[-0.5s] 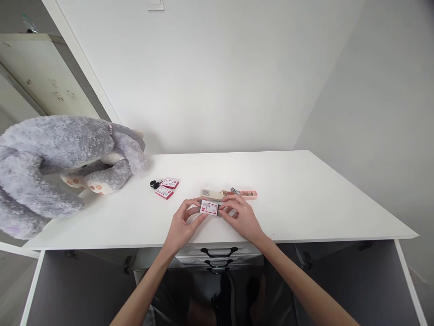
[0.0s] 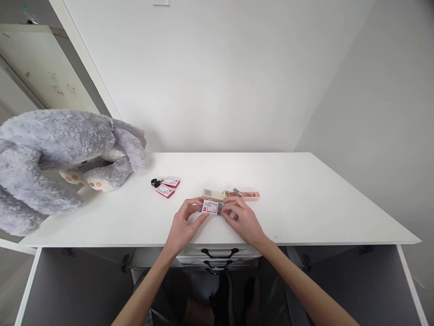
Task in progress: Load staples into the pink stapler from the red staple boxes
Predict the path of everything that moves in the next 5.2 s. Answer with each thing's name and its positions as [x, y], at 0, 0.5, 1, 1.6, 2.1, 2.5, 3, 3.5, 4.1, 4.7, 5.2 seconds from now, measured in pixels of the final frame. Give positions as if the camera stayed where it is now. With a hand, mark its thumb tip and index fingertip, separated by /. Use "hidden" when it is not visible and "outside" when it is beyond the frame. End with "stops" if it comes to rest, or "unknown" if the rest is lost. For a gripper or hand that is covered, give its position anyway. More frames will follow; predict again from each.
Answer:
red staple box: [211, 207] [199, 202] [205, 205] [216, 216] [172, 203] [157, 202] stops
silver strip of staples: [220, 207] [227, 210] hidden hidden [210, 210] [210, 210] [210, 211] [211, 212] [227, 215] [230, 216] [243, 194]
left hand: [208, 214]/[202, 207] [195, 205]/[187, 198] [200, 209]/[193, 198] [211, 221]/[214, 205] [170, 205]/[166, 197] [159, 205]/[152, 194] [201, 202]/[203, 188] [207, 195]/[207, 190] stops
right hand: [224, 212]/[221, 215] [224, 211]/[226, 214] [228, 205]/[225, 206] [224, 215]/[223, 209] [223, 212]/[223, 214] [223, 214]/[221, 216] [215, 213]/[212, 211] [214, 213]/[213, 214] [235, 197]/[232, 199] [230, 218]/[228, 217] [247, 188]/[239, 194]

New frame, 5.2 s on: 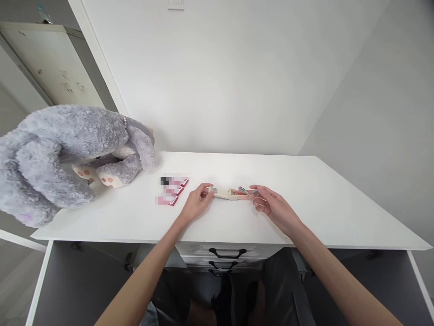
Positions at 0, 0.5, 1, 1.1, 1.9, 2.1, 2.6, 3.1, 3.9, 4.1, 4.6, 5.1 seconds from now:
silver strip of staples: [256, 192] [264, 180] [250, 185] [249, 185] [245, 188] hidden hidden hidden hidden hidden hidden hidden
right hand: [259, 186]/[250, 192] [262, 175]/[259, 180] [251, 181]/[250, 183] [249, 182]/[248, 184] [246, 188]/[244, 190] [246, 188]/[244, 191] [246, 189]/[245, 191] [246, 189]/[244, 191] [247, 189]/[246, 191] [246, 189]/[245, 192] [244, 195]/[243, 191] [256, 195]/[257, 191]

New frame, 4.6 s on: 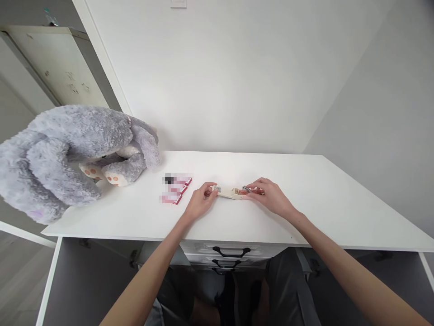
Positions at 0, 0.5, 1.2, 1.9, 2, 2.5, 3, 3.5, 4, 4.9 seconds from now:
pink stapler: [240, 193] [242, 193] [237, 191] [229, 193] stops
red staple box: [171, 197] [171, 197] [171, 197] [171, 197] [171, 197] [171, 197] [171, 197] [175, 193] [176, 187] [182, 176]
red staple box: [178, 187] [178, 187] [178, 187] [178, 187] [178, 187] [178, 187] [178, 187] [178, 187] [180, 185] [185, 180]
left hand: [218, 191]/[218, 186] [218, 191]/[218, 187] [222, 198]/[220, 189] [225, 204]/[221, 197] [223, 202]/[220, 195] [217, 196]/[218, 190] [216, 197]/[220, 193] [185, 197]/[176, 186] [183, 191]/[171, 181] [191, 179]/[179, 170]
right hand: [248, 193]/[247, 190] [260, 194]/[262, 189] [237, 187]/[238, 180] [226, 196]/[222, 189] [229, 196]/[224, 185] [241, 199]/[239, 190] [236, 209]/[236, 201] [244, 195]/[242, 201] stops

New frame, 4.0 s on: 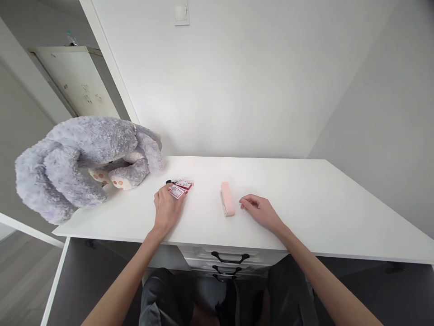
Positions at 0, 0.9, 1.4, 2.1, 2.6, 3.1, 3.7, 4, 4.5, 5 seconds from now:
red staple box: [176, 191] [183, 180] [192, 184] [208, 199] [209, 195] [218, 199] stops
red staple box: [181, 189] [185, 185] [194, 188] [212, 202] [213, 197] [218, 208] stops
red staple box: [185, 185] [188, 186] [197, 190] [219, 203] [221, 207] [221, 207] [220, 211] stops
left hand: [183, 196]/[173, 186] [191, 184]/[180, 174] [200, 190]/[190, 178] [216, 211]/[210, 189] [218, 208]/[213, 187] [210, 196]/[209, 189] [212, 202]/[212, 191] [213, 202]/[213, 191] [219, 214]/[216, 192] [221, 213]/[216, 191]
right hand: [242, 200]/[241, 206] [243, 200]/[241, 205] [243, 199]/[241, 204] [243, 199]/[241, 205] [243, 200]/[240, 204] [242, 201]/[240, 205] [237, 207]/[235, 208] [236, 210]/[234, 205] stops

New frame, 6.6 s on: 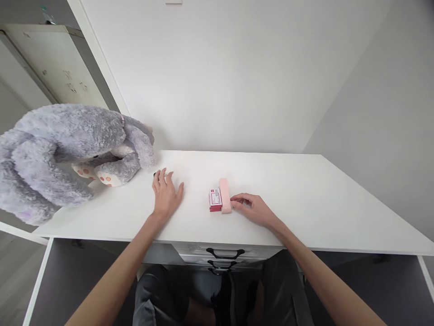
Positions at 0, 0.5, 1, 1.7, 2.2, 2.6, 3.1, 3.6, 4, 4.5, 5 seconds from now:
pink stapler: [225, 196] [225, 196] [225, 196] [225, 196] [225, 193] [230, 196] [256, 189] [287, 179] [301, 184] stops
red staple box: [215, 197] [215, 197] [215, 197] [215, 197] [221, 199] [224, 200] hidden hidden hidden [291, 185] [291, 185]
black staple remover: [156, 174] [186, 180] [212, 184] [215, 186] [217, 187] [220, 189] [243, 185] [256, 183] [267, 181] [280, 178] [280, 178]
left hand: [183, 184]/[175, 174] [184, 189]/[189, 178] [205, 190]/[214, 186] [188, 190]/[193, 183] [177, 193]/[179, 186] [177, 194]/[180, 188] [178, 194]/[180, 189] [178, 194]/[181, 188] [179, 193]/[182, 187] [181, 192]/[183, 186] [182, 192]/[183, 184]
right hand: [233, 203]/[230, 203] [234, 201]/[229, 203] [235, 201]/[230, 202] [238, 193]/[233, 193] [193, 210]/[191, 200] [206, 216]/[198, 207] [237, 204]/[231, 195] [263, 195]/[256, 187] [271, 193]/[265, 189] [236, 191]/[238, 181] unknown

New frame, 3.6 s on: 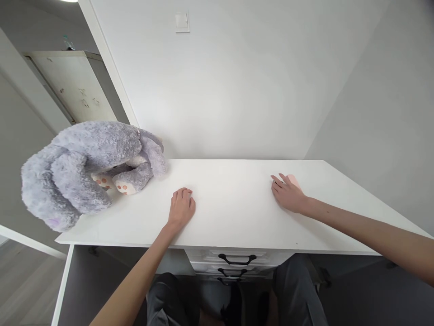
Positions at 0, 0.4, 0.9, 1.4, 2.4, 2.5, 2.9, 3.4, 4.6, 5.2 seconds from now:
pink stapler: [294, 183] [309, 188] stops
black staple remover: [264, 187] [274, 185] [287, 183] stops
left hand: [191, 199]/[193, 194] [192, 198]/[194, 193] [193, 197]/[194, 192] [194, 197]/[194, 190] [201, 186]/[198, 179] stops
right hand: [272, 199]/[264, 192] [280, 197]/[272, 194] [246, 196]/[247, 186] unknown

